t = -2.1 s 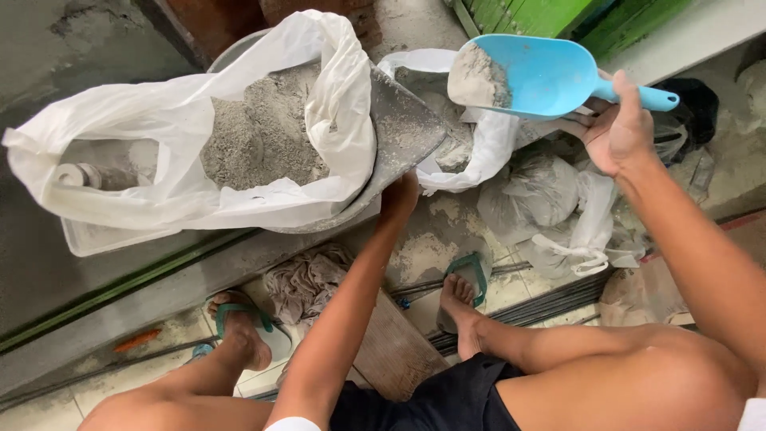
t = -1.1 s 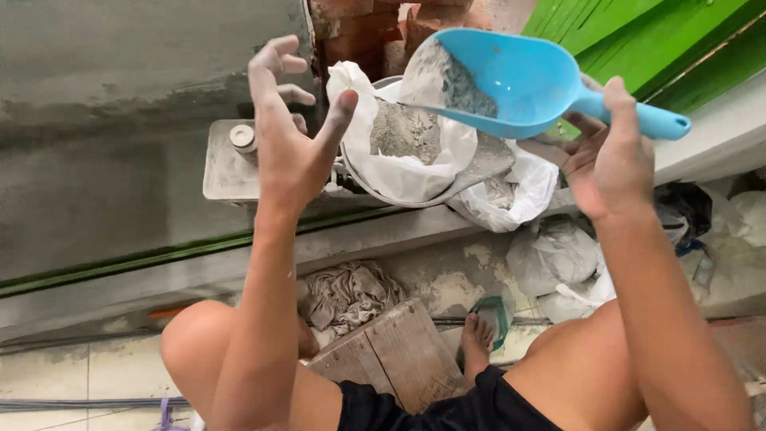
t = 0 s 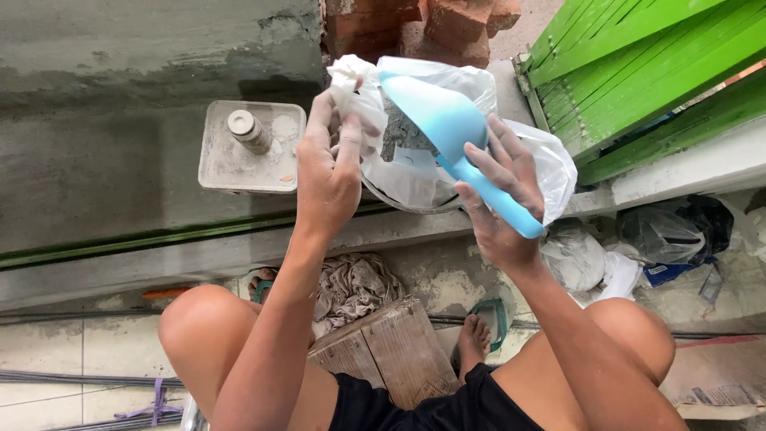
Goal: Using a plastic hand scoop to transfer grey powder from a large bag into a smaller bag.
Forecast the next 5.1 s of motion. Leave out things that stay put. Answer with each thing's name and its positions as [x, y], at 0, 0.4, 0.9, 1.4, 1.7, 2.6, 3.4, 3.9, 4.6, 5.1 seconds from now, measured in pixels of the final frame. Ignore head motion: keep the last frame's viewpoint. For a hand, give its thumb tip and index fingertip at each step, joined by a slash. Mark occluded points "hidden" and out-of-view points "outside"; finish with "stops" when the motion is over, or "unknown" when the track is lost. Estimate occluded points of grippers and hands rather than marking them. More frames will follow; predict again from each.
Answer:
blue plastic scoop: [449, 126] [484, 95] [527, 89] [556, 87] [542, 85] [465, 133] [606, 175] [542, 169] [516, 166] [516, 172]
white plastic bag with long handles, holding grey powder: [407, 138] [407, 133] [409, 127] [418, 122] [422, 136] [403, 136] [420, 134] stops
left hand: [352, 114]/[361, 84] [334, 117]/[328, 86] [425, 192]/[407, 180] [461, 180]/[451, 179] [493, 224]/[489, 217] [346, 112]/[324, 60] [502, 217]/[478, 213] [518, 182]/[479, 180] [509, 182]/[474, 181] [498, 185]/[468, 182]
right hand: [456, 185]/[467, 149] [514, 170]/[536, 126] [571, 151]/[594, 107] [620, 150]/[649, 109] [627, 160]/[655, 109] [494, 174]/[496, 136] [655, 199]/[656, 192] [533, 173]/[544, 155] [524, 167]/[525, 158] [507, 173]/[505, 164]

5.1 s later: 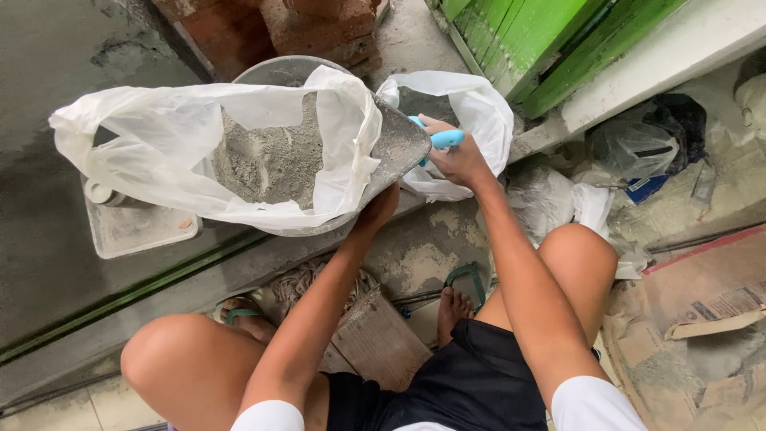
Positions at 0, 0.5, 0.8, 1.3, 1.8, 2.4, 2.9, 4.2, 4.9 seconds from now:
blue plastic scoop: [429, 138] [435, 140] [447, 124] [502, 90] [444, 60] [289, 161] [216, 206] [467, 123] [466, 125]
white plastic bag with long handles, holding grey powder: [251, 156] [251, 156] [251, 156] [251, 156] [251, 156] [236, 178] [246, 171] [246, 145] [246, 145]
white plastic supply bag of grey powder: [449, 132] [440, 138] [443, 153] [431, 162] [293, 322] [293, 322] [293, 322] [293, 322] [434, 136]
left hand: [409, 161]/[387, 161] [408, 165]/[388, 164] [405, 170]/[387, 166] [418, 196]/[397, 183] [185, 210]/[208, 193] [115, 191]/[129, 181] [108, 170]/[139, 177] [278, 162]/[229, 137] [413, 182]/[383, 191]
right hand: [418, 143]/[416, 131] [463, 131]/[455, 133] [501, 124]/[487, 125] [582, 113]/[560, 107] [595, 104]/[545, 70] [369, 168]/[357, 157] [274, 272]/[250, 241] [499, 115]/[500, 90] [456, 144]/[451, 118]

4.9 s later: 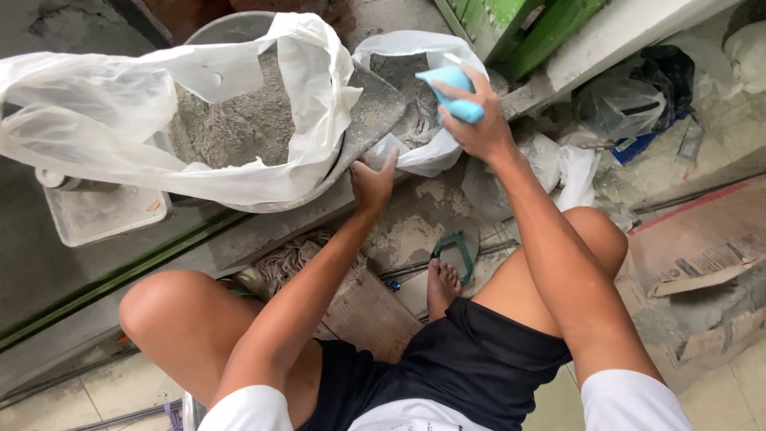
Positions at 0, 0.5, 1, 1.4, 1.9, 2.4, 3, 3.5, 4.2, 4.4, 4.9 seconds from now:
blue plastic scoop: [450, 89] [425, 111] [428, 109] [411, 131] [423, 87] [420, 87] [416, 88] [459, 72] outside outside [276, 70]
white plastic bag with long handles, holding grey powder: [215, 120] [215, 120] [215, 120] [215, 120] [215, 120] [215, 120] [215, 120] [215, 120] [215, 120] [215, 120] [221, 155]
white plastic supply bag of grey powder: [416, 102] [417, 102] [424, 102] [425, 96] [420, 114] [421, 96] [425, 108] [416, 127] [233, 288] stops
left hand: [397, 153]/[367, 164] [409, 161]/[396, 178] [398, 177]/[393, 187] [402, 176]/[401, 187] [388, 167]/[388, 182] [387, 170]/[393, 187] [388, 170]/[391, 186] [388, 169]/[390, 173] [253, 269]/[328, 251] outside [19, 128]/[74, 125]
right hand: [439, 109]/[434, 81] [425, 130]/[412, 119] [420, 130]/[411, 112] [406, 132]/[402, 117] [447, 73]/[453, 73] [388, 116]/[375, 93] [434, 73]/[431, 66] [510, 53]/[493, 53] outside outside [344, 49]/[335, 2]

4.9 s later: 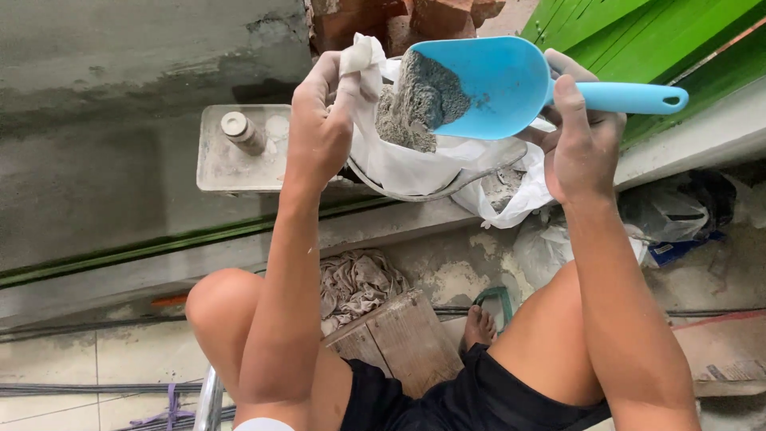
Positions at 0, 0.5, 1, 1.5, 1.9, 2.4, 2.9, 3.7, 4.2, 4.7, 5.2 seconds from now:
blue plastic scoop: [491, 86] [441, 108] [451, 138] [510, 74] [612, 118] [527, 144] [492, 137] [486, 142] [506, 141] [506, 154] [565, 150]
white plastic bag with long handles, holding grey powder: [405, 138] [400, 127] [398, 124] [403, 120] stops
white plastic supply bag of grey powder: [505, 182] [505, 182] [505, 182] [505, 182] [505, 182] [520, 166] [518, 159] [526, 153] [525, 158] [519, 161] [508, 177]
left hand: [353, 68]/[372, 78] [341, 60]/[344, 24] [344, 58]/[352, 34] [329, 49]/[311, 31] [569, 205]/[530, 219] [492, 195]/[453, 189] [475, 182]/[463, 194] [486, 185]/[475, 207] [480, 188]/[466, 200] [472, 184]/[459, 193] [482, 189]/[460, 185]
right hand: [565, 80]/[550, 56] [469, 156]/[463, 124] [478, 181]/[468, 154] [592, 90]/[592, 64] [674, 132]/[681, 118] [520, 155]/[520, 138] [490, 162]/[481, 140] [485, 169]/[472, 142] [509, 132]/[497, 132] [546, 140]/[529, 146] [638, 152]/[606, 152]

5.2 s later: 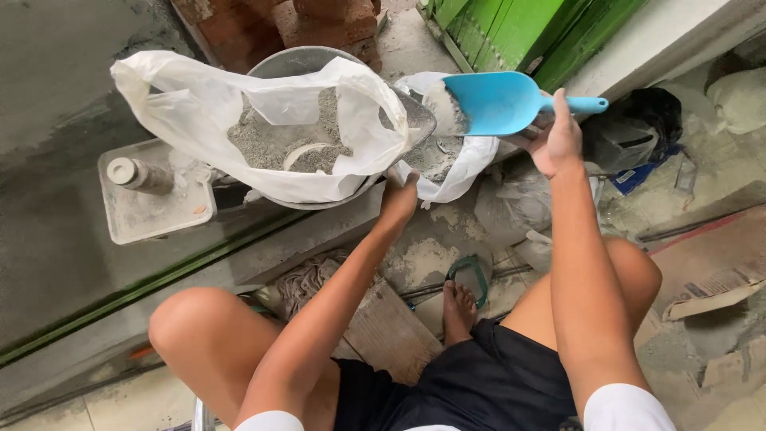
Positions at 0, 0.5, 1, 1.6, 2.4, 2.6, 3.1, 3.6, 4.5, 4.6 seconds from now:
blue plastic scoop: [493, 103] [544, 29] [428, 29] [336, 99] [327, 134] [311, 108] [287, 109] [281, 159] [509, 12] [534, 32]
white plastic bag with long handles, holding grey powder: [281, 129] [281, 129] [281, 129] [292, 141] [288, 147] [290, 145] [283, 145] [273, 127] [283, 135] [283, 135]
left hand: [417, 165]/[399, 164] [432, 229]/[426, 202] [131, 119]/[75, 80] [179, 119]/[208, 130] [196, 113]/[192, 121] [171, 116]/[198, 124] [146, 128]/[146, 103] [125, 146]/[121, 63] [324, 193]/[333, 195] [429, 222]/[430, 220]
right hand: [563, 88]/[535, 94] [645, 35]/[604, 28] [530, 2]/outside [395, 57]/[376, 40] [381, 148]/[364, 113] [351, 150]/[330, 118] [344, 143]/[326, 117] [325, 191]/[304, 177] [625, 30]/[604, 16] [633, 53]/[614, 41]

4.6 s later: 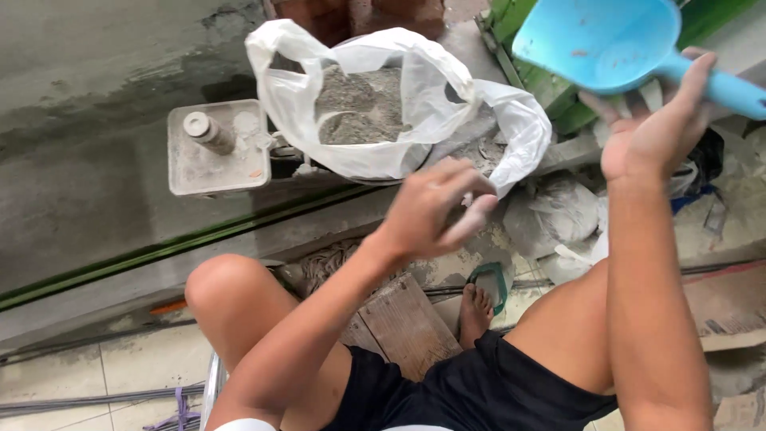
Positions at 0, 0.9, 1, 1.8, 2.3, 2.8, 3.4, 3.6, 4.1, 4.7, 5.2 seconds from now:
blue plastic scoop: [604, 42] [491, 137] [492, 127] [461, 154] [479, 148] [486, 135] [471, 150] [479, 132] [478, 135] [477, 138] [510, 131]
white plastic supply bag of grey powder: [497, 138] [493, 139] [490, 140] [493, 142] [487, 144] [487, 149] [499, 139] [493, 139] [494, 140] [488, 142] [486, 155]
left hand: [488, 201]/[485, 202] [459, 186]/[448, 189] [458, 192]/[450, 195] [451, 192]/[428, 185] [440, 178]/[428, 179] [437, 171]/[428, 169] [442, 172]/[428, 176] [439, 171]/[423, 175] [435, 181]/[426, 181] [447, 202]/[430, 178] [451, 185]/[433, 175]
right hand: [702, 68]/[679, 58] [485, 134]/[490, 123] [496, 123]/[499, 109] [445, 149]/[460, 129] [491, 126]/[487, 132] [526, 122]/[519, 136] [449, 150]/[465, 128] [460, 143]/[466, 141] [463, 134]/[471, 117] [478, 105]/[476, 120] [566, 115]/[543, 128]

